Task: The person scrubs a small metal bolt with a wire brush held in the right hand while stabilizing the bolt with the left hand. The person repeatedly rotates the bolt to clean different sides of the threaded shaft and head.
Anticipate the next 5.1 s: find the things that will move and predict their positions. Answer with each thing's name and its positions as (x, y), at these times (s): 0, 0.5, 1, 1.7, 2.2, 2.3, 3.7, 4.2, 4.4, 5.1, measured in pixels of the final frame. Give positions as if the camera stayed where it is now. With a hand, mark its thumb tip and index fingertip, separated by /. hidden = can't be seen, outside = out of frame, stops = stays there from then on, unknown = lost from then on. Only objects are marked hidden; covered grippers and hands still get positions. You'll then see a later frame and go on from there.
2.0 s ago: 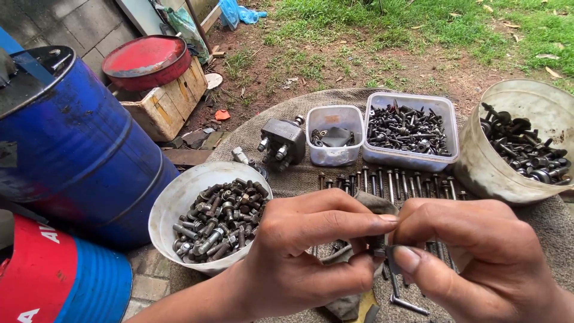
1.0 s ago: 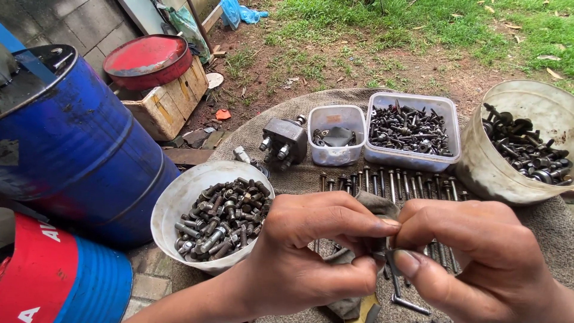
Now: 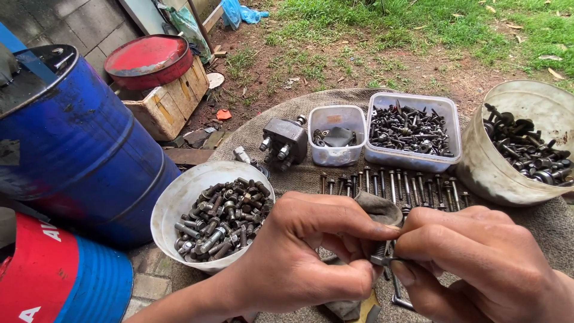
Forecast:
short hex-head metal bolt: (379, 254) (383, 260) (384, 264) (378, 245) (380, 245) (378, 246) (371, 230) stops
small dark abrasive piece: (395, 260) (395, 264) (397, 269) (394, 255) hidden hidden (383, 235) (376, 240) (380, 235) (382, 239)
left hand: (366, 267)/(396, 237) (374, 277)/(397, 249) (375, 282)/(397, 255) (377, 248)/(388, 219) (378, 245)/(389, 223) (382, 251)/(389, 225) (372, 233)/(383, 213) (374, 234)/(380, 212) (372, 235)/(383, 214) (368, 233)/(382, 210)
right hand: (396, 256)/(403, 259) (397, 259)/(405, 265) (401, 264)/(414, 275) (403, 252)/(397, 252) (409, 307)/outside (394, 281)/(402, 306) (388, 232)/(387, 232) (385, 243)/(387, 242) (388, 238)/(387, 236) (388, 237)/(387, 239)

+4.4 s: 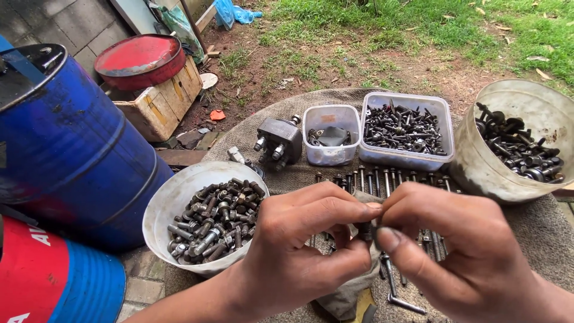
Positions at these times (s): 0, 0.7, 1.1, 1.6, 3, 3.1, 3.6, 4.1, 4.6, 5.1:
short hex-head metal bolt: (363, 230) (364, 227) (364, 227) (365, 228) (368, 229) (369, 230) (381, 219) (376, 218) (380, 239) (390, 236)
small dark abrasive piece: (375, 233) (377, 237) (369, 238) (373, 229) (377, 229) (377, 230) (394, 218) (385, 216) (391, 224) (396, 235)
left hand: (367, 234)/(377, 212) (363, 232)/(377, 208) (369, 235)/(377, 210) (366, 231)/(377, 206) (371, 232)/(383, 205) (373, 234)/(385, 205) (379, 233)/(390, 191) (380, 236)/(392, 198) (383, 259)/(375, 239) (378, 242)/(386, 224)
right hand: (382, 236)/(381, 234) (382, 235)/(382, 237) (379, 244)/(380, 242) (380, 229)/(378, 236) (380, 232)/(389, 240) (383, 231)/(393, 239) (405, 220)/(393, 222) (393, 228)/(387, 210) (405, 228)/(392, 230) (408, 236)/(401, 248)

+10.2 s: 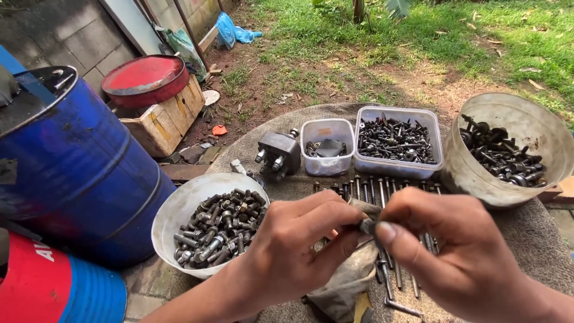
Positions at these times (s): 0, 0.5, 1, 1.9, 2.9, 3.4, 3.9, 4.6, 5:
small dark abrasive piece: (375, 231) (374, 240) (373, 241) (372, 243) (372, 239) (375, 233) (373, 232) (372, 225) (369, 223)
left hand: (365, 233)/(365, 217) (364, 234)/(360, 229) (364, 233)/(359, 231) (364, 234)/(359, 229) (365, 231)/(363, 224) (366, 232)/(364, 222) (365, 233)/(359, 228) (362, 227)/(356, 221) (363, 228)/(357, 222)
right hand: (380, 230)/(388, 242) (379, 239)/(384, 249) (376, 238)/(386, 251) (374, 242)/(382, 251) (374, 236)/(386, 252) (376, 229)/(389, 248) (377, 229)/(392, 247) (375, 222)/(383, 238) (374, 219)/(385, 239)

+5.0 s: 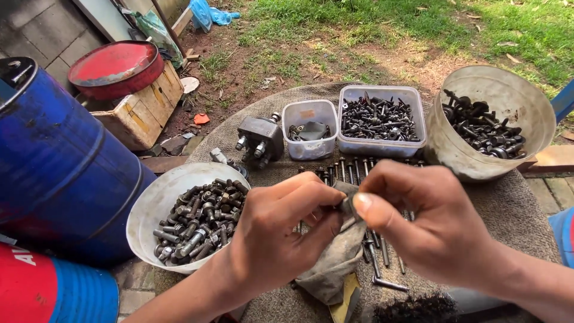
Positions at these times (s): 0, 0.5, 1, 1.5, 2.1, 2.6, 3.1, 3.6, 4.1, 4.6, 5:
short hex-head metal bolt: (344, 205) (342, 193) (341, 189) (342, 192) (346, 201) (348, 207) (347, 207) (347, 202) (345, 201) (340, 198) (339, 202)
small dark abrasive piece: (352, 205) (348, 199) (347, 194) (352, 194) (357, 203) (356, 204) (353, 211) (354, 202) (351, 206) (352, 197) (351, 202)
left hand: (346, 210)/(339, 205) (333, 201)/(338, 189) (334, 199)/(343, 186) (332, 201)/(345, 184) (340, 210)/(350, 194) (343, 215)/(352, 204) (342, 215)/(348, 203) (338, 212)/(349, 196) (339, 213)/(342, 199) (336, 207)/(331, 204) (336, 207)/(329, 206)
right hand: (356, 201)/(369, 220) (348, 194)/(360, 212) (350, 190)/(361, 210) (352, 189)/(363, 205) (355, 197)/(368, 214) (354, 200)/(369, 218) (352, 205)/(370, 224) (355, 198)/(372, 218) (351, 201)/(368, 221) (352, 194)/(361, 214) (352, 197)/(360, 217)

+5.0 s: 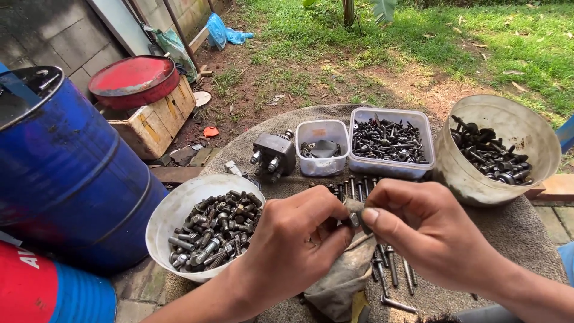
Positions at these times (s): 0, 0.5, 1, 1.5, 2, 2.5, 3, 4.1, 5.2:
short hex-head metal bolt: (352, 219) (356, 220) (361, 225) (358, 222) (361, 222) (358, 223) (361, 225) (365, 228) (359, 226)
small dark abrasive piece: (363, 220) (362, 231) (367, 229) (365, 226) (366, 229) (365, 230) (366, 230) (371, 211) (375, 219)
left hand: (349, 223)/(344, 222) (358, 224)/(347, 226) (359, 228)/(362, 219) (352, 227)/(360, 216) (356, 228)/(361, 215) (355, 229)/(361, 216) (359, 230)/(360, 222) (360, 232)/(361, 225) (355, 227)/(347, 232)
right hand: (364, 215)/(372, 234) (363, 229)/(378, 247) (367, 224)/(383, 238) (365, 222)/(378, 236) (367, 225)/(380, 239) (365, 226)/(379, 239) (367, 227)/(382, 240) (372, 207)/(378, 221) (375, 213)/(386, 228)

